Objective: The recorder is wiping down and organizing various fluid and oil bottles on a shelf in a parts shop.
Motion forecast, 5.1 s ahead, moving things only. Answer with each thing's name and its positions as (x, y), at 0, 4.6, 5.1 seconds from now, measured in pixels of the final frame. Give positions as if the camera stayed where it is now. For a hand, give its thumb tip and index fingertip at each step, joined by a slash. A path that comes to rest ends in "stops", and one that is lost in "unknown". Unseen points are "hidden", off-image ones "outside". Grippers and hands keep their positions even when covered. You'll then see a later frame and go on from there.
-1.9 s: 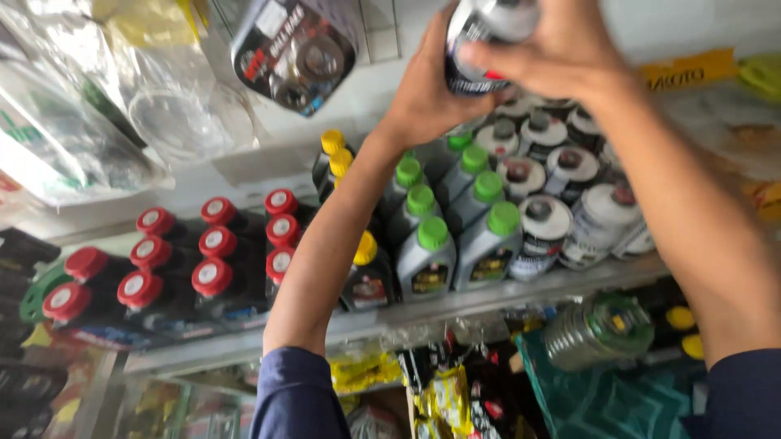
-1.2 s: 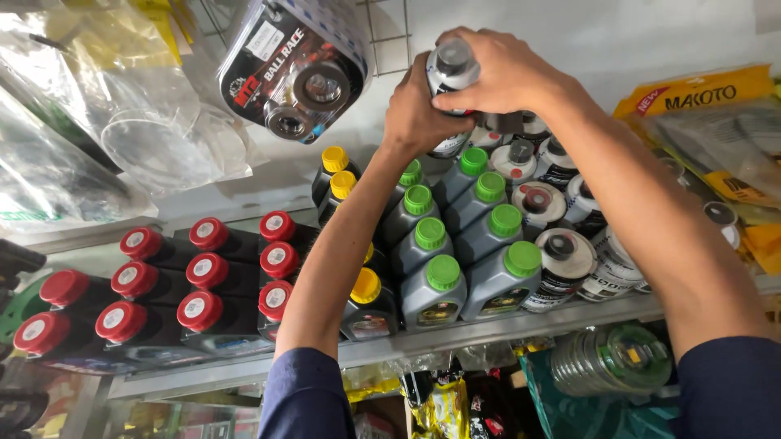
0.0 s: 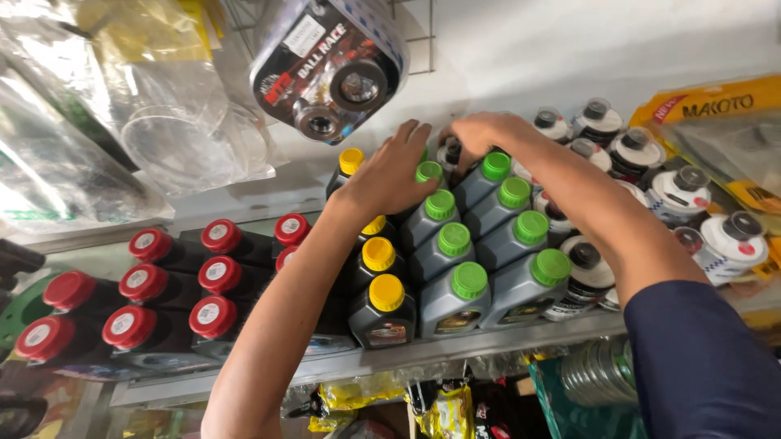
small white oil can with black label: (450, 156) (467, 161) (467, 161)

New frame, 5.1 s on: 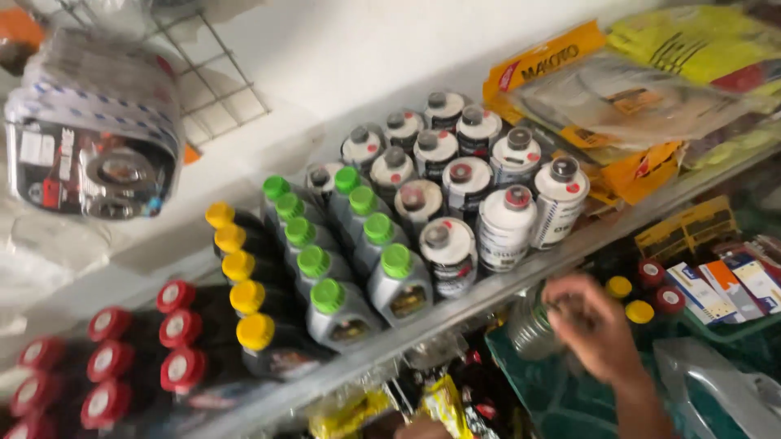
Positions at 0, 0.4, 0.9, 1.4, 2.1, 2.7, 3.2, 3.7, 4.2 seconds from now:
white scooter oil can with red cap: (505, 227) (516, 201) (498, 227) (523, 235) (517, 385) (482, 388) (484, 394) (489, 370) (499, 387)
gray wiping cloth: hidden hidden hidden hidden hidden (540, 395) (546, 425) outside (568, 418)
right hand: (552, 322)/(556, 301) (525, 221)/(561, 161) (503, 253)/(533, 185) (517, 270)/(558, 213) outside/(532, 353) (569, 380)/(557, 369) (546, 432)/(544, 396) outside/(553, 423) outside/(572, 391)

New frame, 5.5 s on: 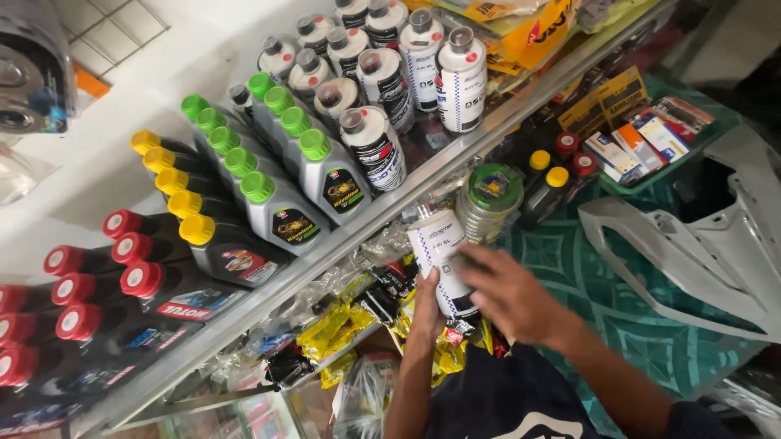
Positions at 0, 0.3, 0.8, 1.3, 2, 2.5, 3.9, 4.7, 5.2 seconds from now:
white scooter oil can with red cap: (444, 262) (444, 267) (438, 266) (441, 264) (526, 256) (519, 252) (524, 256) (533, 239) (481, 250)
gray wiping cloth: (465, 265) (460, 258) (456, 269) (463, 268) (587, 234) (579, 263) (567, 241) (553, 282) (516, 215)
left hand: (438, 273)/(439, 258) (435, 274)/(449, 261) (424, 276)/(445, 262) (427, 274)/(447, 262) (502, 258)/(533, 251) (500, 264)/(526, 258) (512, 258)/(538, 255) (514, 258)/(510, 228) (485, 270)/(460, 235)
right hand: (480, 288)/(466, 262) (454, 258)/(459, 221) (445, 300)/(455, 251) (451, 300)/(449, 257) (548, 271)/(579, 218) (518, 301)/(533, 250) (544, 287)/(584, 239) (514, 299)/(559, 257) (490, 264)/(491, 222)

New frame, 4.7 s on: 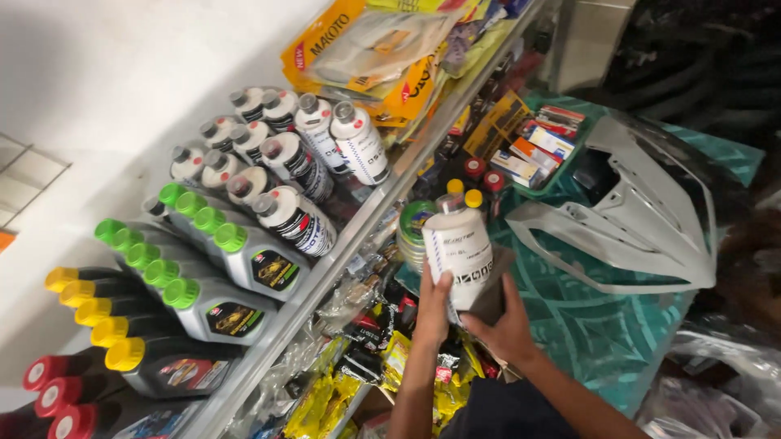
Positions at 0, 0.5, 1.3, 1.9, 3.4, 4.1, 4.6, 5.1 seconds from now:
white scooter oil can with red cap: (461, 256) (416, 282) (342, 316) (331, 335) (400, 259) (397, 291) (402, 285) (412, 267)
gray wiping cloth: (491, 290) (432, 242) (364, 316) (316, 328) (413, 270) (436, 333) (440, 312) (448, 288)
left hand: (448, 279)/(441, 252) (426, 299)/(397, 272) (333, 338)/(332, 310) (321, 357)/(321, 330) (414, 287)/(388, 260) (389, 312)/(376, 282) (393, 306)/(392, 274) (426, 285)/(391, 255)
right hand: (462, 317)/(489, 266) (424, 293)/(414, 254) (372, 363)/(349, 299) (330, 356)/(308, 308) (409, 311)/(410, 249) (428, 350)/(437, 288) (427, 328)/(439, 270) (434, 301)/(444, 254)

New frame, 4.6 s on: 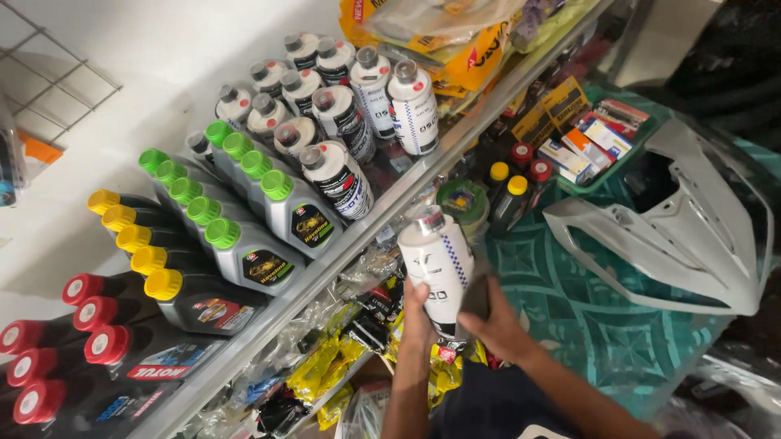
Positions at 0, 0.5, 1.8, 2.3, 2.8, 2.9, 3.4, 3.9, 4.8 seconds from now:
white scooter oil can with red cap: (439, 266) (455, 249) (431, 259) (430, 283) (420, 285) (411, 288) (440, 341) (405, 298) (422, 310)
gray wiping cloth: (475, 299) (488, 276) (479, 307) (481, 301) (445, 265) (443, 278) (391, 325) (423, 305) (441, 283)
left hand: (429, 285)/(428, 254) (469, 270)/(435, 234) (425, 275)/(413, 246) (433, 323)/(425, 255) (443, 324)/(420, 261) (436, 321)/(405, 262) (434, 376)/(444, 318) (427, 320)/(379, 285) (446, 331)/(394, 287)
right hand: (460, 313)/(480, 257) (473, 287)/(489, 242) (487, 283)/(459, 276) (477, 279)/(459, 276) (430, 305)/(430, 262) (423, 319)/(429, 276) (466, 341)/(405, 310) (413, 334)/(412, 302) (434, 301)/(422, 273)

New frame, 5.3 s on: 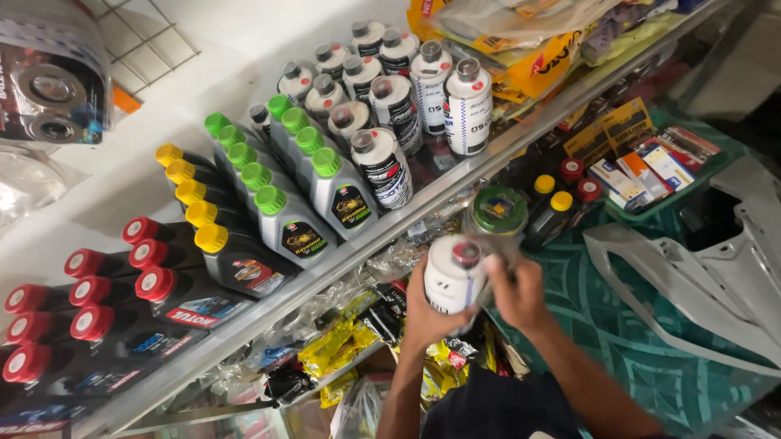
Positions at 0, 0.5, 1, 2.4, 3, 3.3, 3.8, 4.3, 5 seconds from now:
white scooter oil can with red cap: (456, 278) (475, 235) (465, 216) (420, 144) (427, 146) (425, 142) stops
gray wiping cloth: (500, 256) (482, 210) (463, 162) hidden hidden hidden hidden hidden hidden
white scooter oil can with black label: (395, 112) (395, 112) (395, 112) (395, 112) (395, 112) (395, 112) (395, 112) (385, 100) (376, 84)
left hand: (475, 311)/(444, 251) (486, 254)/(441, 221) (475, 246)/(453, 187) (447, 289)/(440, 266) (467, 204)/(422, 174) (467, 203)/(421, 179) (441, 256)/(438, 262) (486, 280)/(480, 287) (482, 337)/(474, 340)
right hand: (490, 264)/(483, 243) (455, 265)/(488, 210) (464, 235)/(454, 171) (402, 142)/(423, 108) (440, 177)/(452, 158) (440, 174)/(453, 158) (385, 78)/(392, 44) (390, 116)/(396, 81) (374, 90)/(375, 59)

